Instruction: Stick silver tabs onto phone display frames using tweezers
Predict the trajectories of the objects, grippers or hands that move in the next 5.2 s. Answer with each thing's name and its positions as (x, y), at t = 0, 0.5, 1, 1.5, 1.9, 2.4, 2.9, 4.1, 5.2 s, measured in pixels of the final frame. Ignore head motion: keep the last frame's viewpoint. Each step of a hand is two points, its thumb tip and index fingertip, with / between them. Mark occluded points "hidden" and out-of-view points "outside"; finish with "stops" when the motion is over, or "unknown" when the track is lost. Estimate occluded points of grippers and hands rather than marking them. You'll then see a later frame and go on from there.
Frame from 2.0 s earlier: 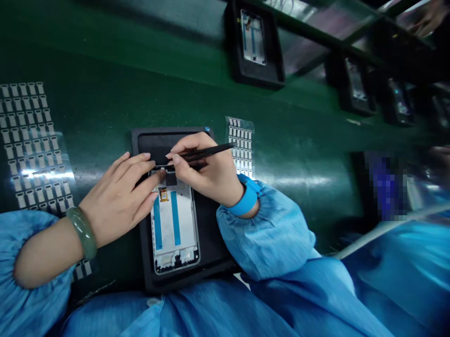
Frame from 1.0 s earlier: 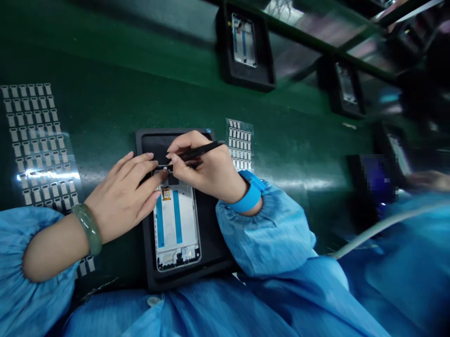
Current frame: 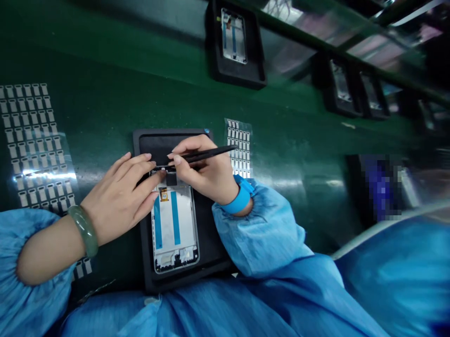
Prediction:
black tweezers: (202, 154) (205, 153) (201, 155) (201, 150) (200, 151) (201, 151) (193, 162) (186, 156) (294, 145)
left hand: (153, 191)/(163, 172) (153, 192)/(164, 173) (153, 192)/(164, 173) (153, 192)/(164, 173) (153, 192)/(164, 172) (152, 192)/(163, 173) (153, 191)/(161, 173) (152, 189)/(161, 173) (229, 181)/(200, 162)
right hand: (174, 159)/(174, 154) (175, 157)/(175, 154) (173, 158)/(172, 156) (171, 157)/(171, 153) (171, 157)/(170, 152) (173, 157)/(171, 153) (173, 161)/(169, 160) (167, 160)/(162, 157) (272, 138)/(271, 137)

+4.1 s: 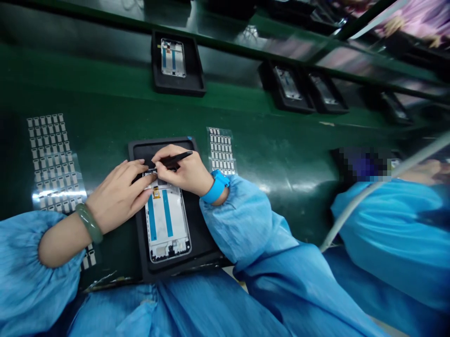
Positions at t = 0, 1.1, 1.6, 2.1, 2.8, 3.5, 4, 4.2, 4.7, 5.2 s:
black tweezers: (174, 159) (266, 144) (268, 144) (272, 148) (250, 121) (250, 120) (252, 121) (252, 121) (256, 121) (259, 121)
black tray with phone display frame: (174, 208) (180, 207) (140, 162) (77, 22) (120, 46) stops
left hand: (148, 190)/(155, 176) (216, 180)/(189, 166) (182, 154)/(173, 141) (109, 53)/(96, 49) (213, 150)/(218, 137) (219, 151)/(222, 140) (222, 152)/(226, 141) (224, 151)/(227, 141) (228, 150)/(230, 141) (231, 148)/(232, 139)
right hand: (158, 163)/(154, 162) (246, 140)/(246, 139) (248, 139)/(249, 139) (254, 139)/(252, 143) (236, 118)/(238, 121) (237, 118)/(238, 120) (240, 118)/(241, 121) (241, 120)/(242, 120) (246, 118)/(247, 120) (250, 118)/(251, 119)

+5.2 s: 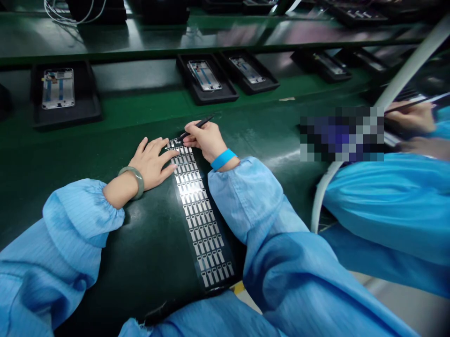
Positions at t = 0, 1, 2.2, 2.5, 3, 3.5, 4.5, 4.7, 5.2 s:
black tweezers: (195, 127) (180, 151) (184, 161) (186, 162) (204, 153) (233, 139) (221, 152) (223, 147) (212, 155)
small silver tab: hidden (168, 152) (175, 155) (179, 156) (192, 165) (189, 166) (181, 159) (176, 151) (192, 168)
left hand: (176, 166)/(177, 153) (171, 153)/(168, 154) (178, 158)/(174, 159) (181, 160)/(180, 162) (194, 164)/(188, 169) (191, 164)/(183, 166) (179, 153)/(172, 154) (175, 149)/(172, 149) (188, 164)/(185, 161)
right hand: (186, 126)/(187, 127) (170, 156)/(171, 150) (181, 159)/(177, 155) (184, 158)/(179, 157) (193, 163)/(194, 164) (240, 118)/(213, 141) (214, 143)/(207, 146) (220, 137)/(210, 142) (204, 146)/(198, 149)

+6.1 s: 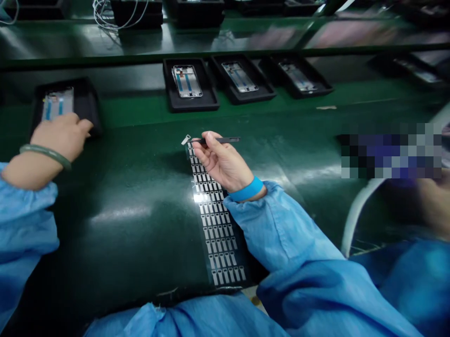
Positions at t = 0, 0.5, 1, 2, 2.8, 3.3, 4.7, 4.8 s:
black tweezers: (214, 140) (191, 152) (174, 158) (172, 158) (176, 152) (170, 158) (164, 164) (164, 164)
black tray with phone display frame: (66, 109) (146, 210) (175, 226) stops
small silver tab: (186, 140) (161, 166) (148, 176) (148, 176) hidden hidden hidden hidden
left hand: (98, 131)/(93, 137) (190, 261)/(202, 253) (142, 198)/(143, 187) (144, 196)/(146, 186) (148, 197)/(151, 183) (149, 198)/(151, 181) unknown
right hand: (208, 133)/(206, 135) (176, 156)/(182, 151) (153, 165)/(164, 161) (152, 167)/(162, 164) (156, 157)/(164, 154) (153, 166)/(157, 163) (147, 172)/(151, 168) (146, 173)/(151, 169)

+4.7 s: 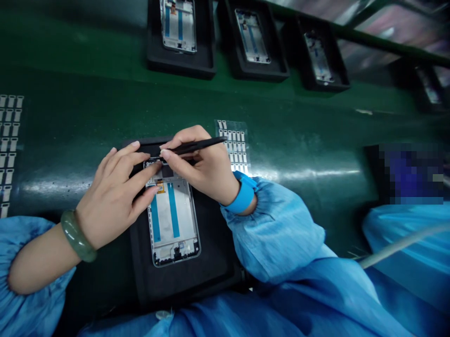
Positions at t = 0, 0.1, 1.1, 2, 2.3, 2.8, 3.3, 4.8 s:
black tweezers: (191, 147) (191, 148) (188, 147) (192, 136) (178, 153) (189, 138) (248, 106) (313, 119)
right hand: (162, 156)/(169, 151) (161, 157)/(168, 151) (161, 153)/(164, 150) (164, 146)/(170, 144) (162, 152)/(160, 153) (165, 147)/(168, 147) (213, 106)/(219, 110) (300, 109)/(301, 117)

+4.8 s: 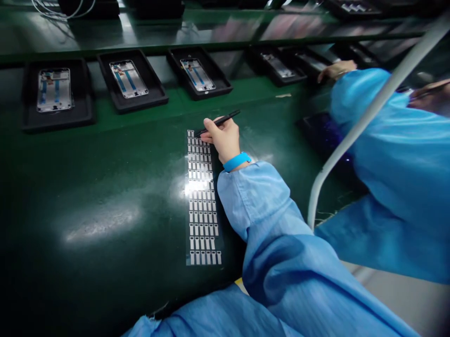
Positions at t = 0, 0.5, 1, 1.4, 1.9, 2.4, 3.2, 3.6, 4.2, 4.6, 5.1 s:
black tweezers: (218, 122) (218, 121) (215, 119) (216, 120) (220, 119) (199, 126) (149, 175) (149, 185) (150, 185) (150, 186) (149, 175)
black tray with phone display frame: (58, 93) (58, 93) (58, 93) (58, 93) (42, 95) (45, 121) (148, 248) stops
small silver tab: hidden hidden hidden (194, 130) (202, 122) (170, 129) (118, 194) (118, 198) (119, 197) (119, 198) (115, 197)
right hand: (205, 119)/(212, 122) (202, 119)/(210, 122) (200, 118)/(207, 121) (204, 118)/(209, 121) (214, 111)/(219, 117) (190, 123)/(194, 124) (124, 185)/(142, 176) (127, 192)/(141, 189) (125, 193)/(140, 190) (126, 193)/(139, 191) (126, 184)/(137, 177)

